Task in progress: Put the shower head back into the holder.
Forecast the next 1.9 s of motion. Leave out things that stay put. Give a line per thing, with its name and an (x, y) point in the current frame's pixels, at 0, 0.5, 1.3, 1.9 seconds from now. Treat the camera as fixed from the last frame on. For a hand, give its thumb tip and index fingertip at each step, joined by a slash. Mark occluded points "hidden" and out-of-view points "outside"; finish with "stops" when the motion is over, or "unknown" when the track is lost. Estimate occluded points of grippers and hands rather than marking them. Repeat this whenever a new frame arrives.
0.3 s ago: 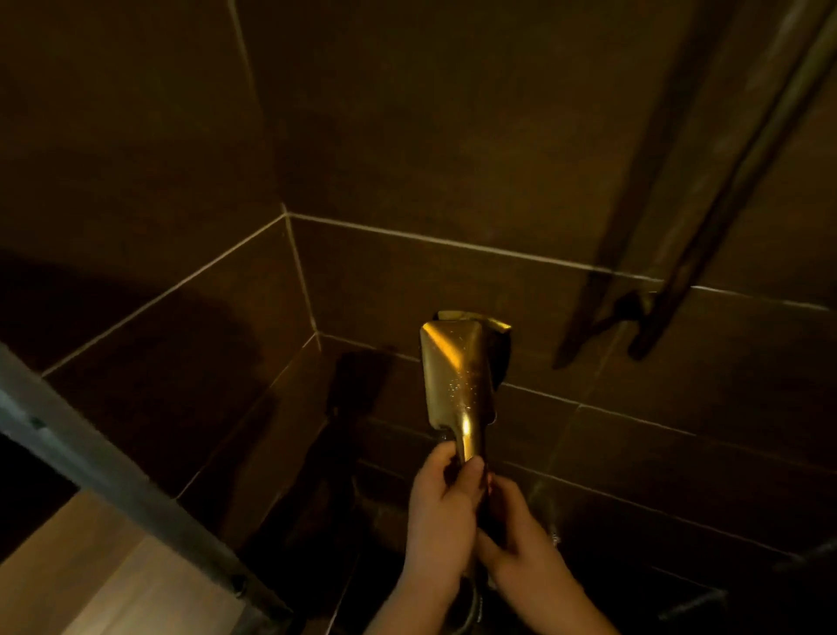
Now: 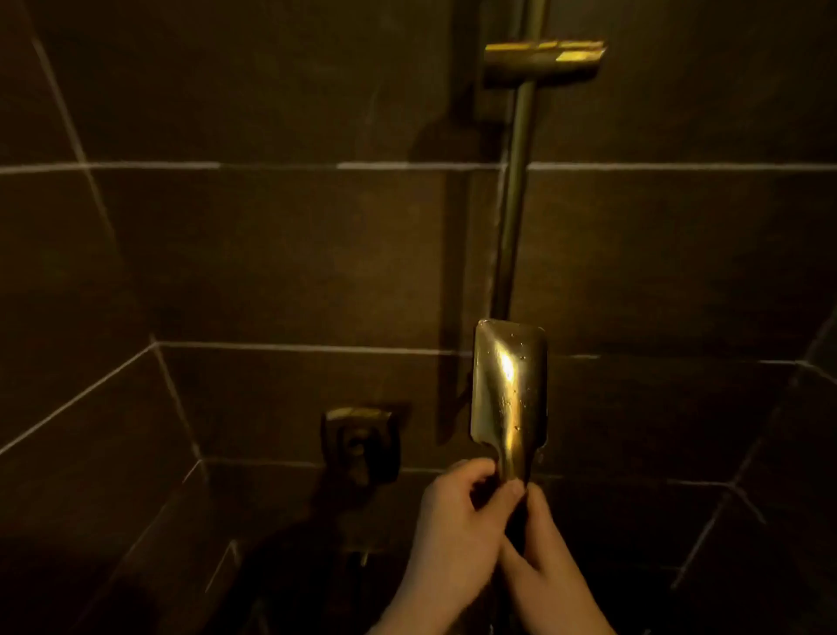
metallic handheld shower head: (510, 412) (755, 173) outside outside
left hand: (519, 480)/(531, 484) (468, 126)/(456, 79) (465, 108)/(429, 46) (465, 112)/(431, 47)
right hand: (477, 523)/(484, 475) (695, 267)/(700, 267) outside outside

